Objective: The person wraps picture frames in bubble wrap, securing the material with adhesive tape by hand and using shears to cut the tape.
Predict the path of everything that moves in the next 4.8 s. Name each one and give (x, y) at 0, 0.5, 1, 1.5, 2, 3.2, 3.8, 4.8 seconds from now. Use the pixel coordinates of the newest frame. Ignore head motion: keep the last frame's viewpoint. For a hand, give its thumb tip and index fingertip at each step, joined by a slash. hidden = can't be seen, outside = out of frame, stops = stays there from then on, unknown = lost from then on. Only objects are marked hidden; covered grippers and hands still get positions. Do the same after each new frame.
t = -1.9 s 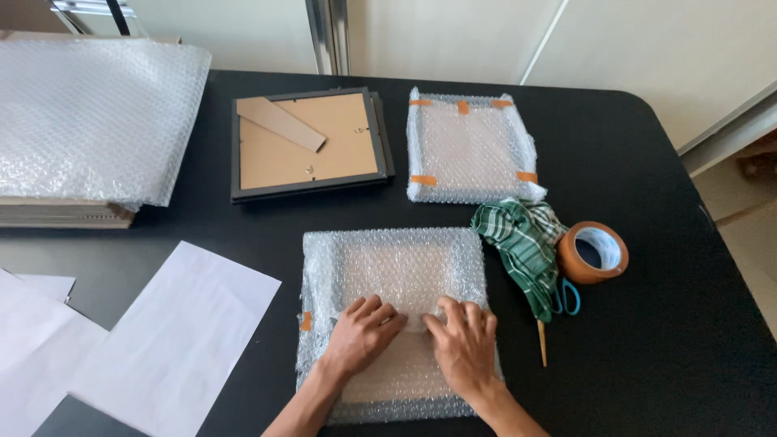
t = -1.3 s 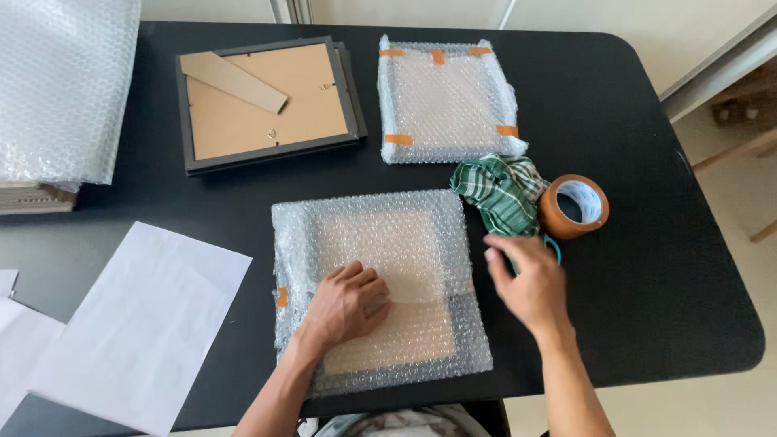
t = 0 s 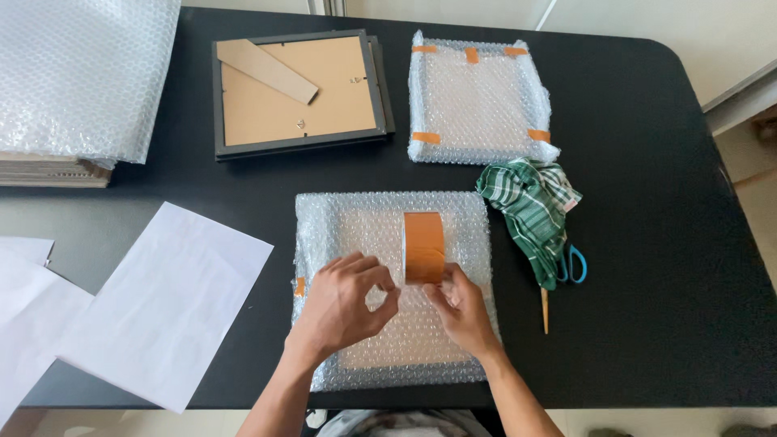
brown packing tape roll: (424, 248) (425, 241) (426, 240) (430, 240) (423, 231) (422, 240) (437, 236) (431, 223)
blue-handled scissors: (571, 260) (571, 260) (571, 260) (571, 260) (571, 260) (571, 260) (577, 261) (625, 232)
left hand: (394, 291)/(393, 292) (429, 270)/(426, 264) (418, 252)/(422, 244) (418, 250)/(424, 247) (410, 250)/(438, 226) (424, 232)/(433, 216) (423, 231)/(458, 204) (436, 223)/(419, 184)
right hand: (424, 286)/(423, 271) (424, 285)/(425, 272) (422, 281)/(423, 269) (428, 279)/(429, 265) (427, 268)/(427, 262) (423, 256)/(427, 250) (570, 273)/(574, 277) (605, 263)/(621, 251)

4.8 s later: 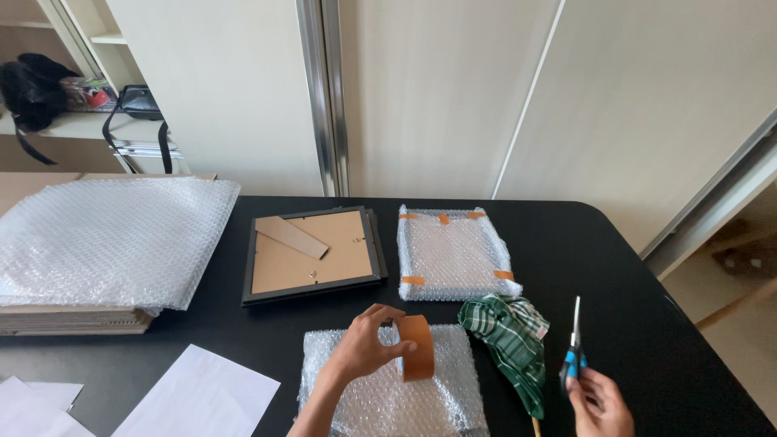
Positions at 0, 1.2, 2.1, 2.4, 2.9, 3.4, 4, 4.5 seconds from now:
blue-handled scissors: (574, 350) (448, 348) (475, 343) (459, 331) (449, 324) (445, 325) stops
left hand: (417, 346)/(404, 316) (404, 318)/(405, 319) (417, 343)/(406, 316) stops
right hand: (569, 380)/(581, 369) (413, 359)/(429, 361) (471, 369)/(477, 349) (458, 357)/(472, 332) (448, 350)/(463, 329) (450, 350)/(467, 333) (448, 352)/(462, 334) (448, 359)/(466, 336)

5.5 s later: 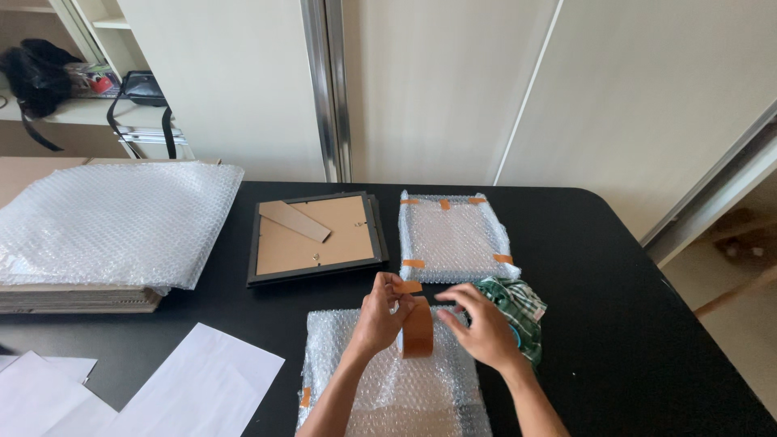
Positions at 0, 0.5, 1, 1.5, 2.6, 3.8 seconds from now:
brown packing tape roll: (416, 329) (414, 331) (415, 331) (414, 330) (519, 319) (519, 319)
short strip of brown tape: (408, 288) (400, 296) (397, 296) (389, 293) (424, 357) (418, 372)
left hand: (411, 301)/(401, 289) (406, 305)/(394, 294) (406, 310)/(390, 297) (401, 308)/(384, 295) (415, 387)/(416, 356) (388, 412)/(387, 407)
right hand: (440, 314)/(438, 298) (412, 304)/(412, 301) (412, 303)/(412, 301) (412, 305)/(411, 282) (429, 370)/(436, 343) (422, 370)/(425, 368)

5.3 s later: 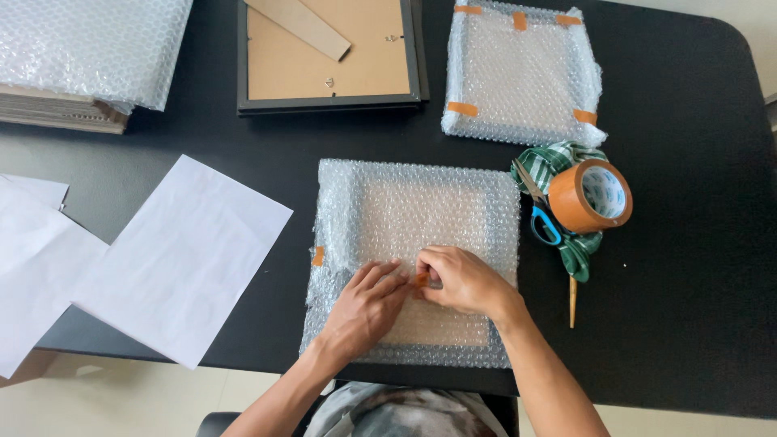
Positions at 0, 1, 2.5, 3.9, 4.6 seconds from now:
short strip of brown tape: (421, 279) (421, 280) (471, 294) stops
left hand: (406, 293)/(411, 288) (398, 301)/(418, 290) (398, 311)/(428, 293) (350, 234)/(308, 245) (379, 339)/(382, 304)
right hand: (419, 294)/(423, 280) (415, 264)/(429, 262) (478, 315)/(483, 309) (454, 195)/(454, 162) (427, 347)/(421, 313)

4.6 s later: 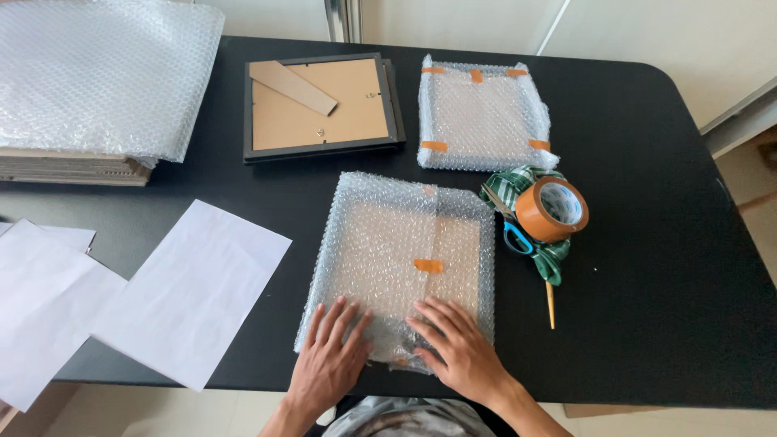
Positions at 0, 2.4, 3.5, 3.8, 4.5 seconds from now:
left hand: (371, 346)/(372, 312) outside (361, 359)/(351, 342) (319, 383)/(352, 359) (348, 367)/(346, 362)

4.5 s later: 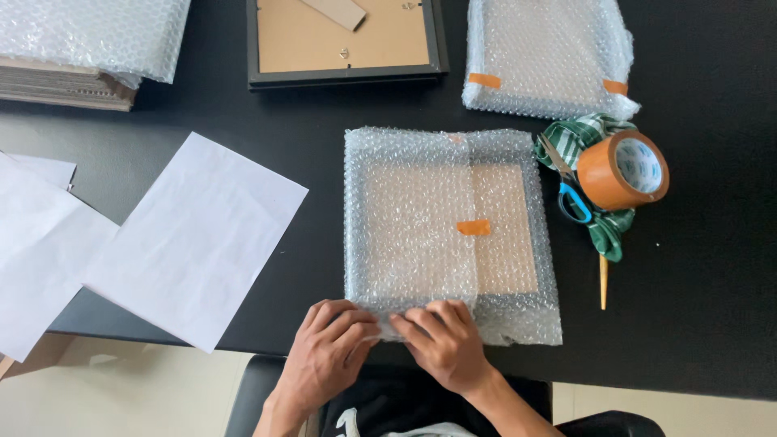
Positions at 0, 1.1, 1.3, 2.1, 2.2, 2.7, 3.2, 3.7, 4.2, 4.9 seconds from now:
brown packing tape roll: (623, 171) (623, 171) (623, 171) (568, 245) (442, 287) (387, 246) (384, 246) (383, 245) (384, 243) (392, 244)
left hand: (377, 334)/(374, 329) (369, 322)/(366, 314) (371, 311)/(367, 307) (370, 303)/(367, 301) (368, 304)/(363, 303) (333, 291)/(334, 288) (375, 284)/(381, 270) (369, 273)/(382, 262) (387, 296)/(383, 280) (406, 231)/(396, 200)
right hand: (398, 325)/(394, 317) (380, 322)/(389, 313) (384, 315)/(395, 311) (513, 301)/(539, 260) (412, 347)/(412, 311) (371, 299)/(374, 274) (370, 298)/(372, 268) (374, 292)/(375, 274) (373, 289)/(377, 267) (407, 305)/(442, 275)

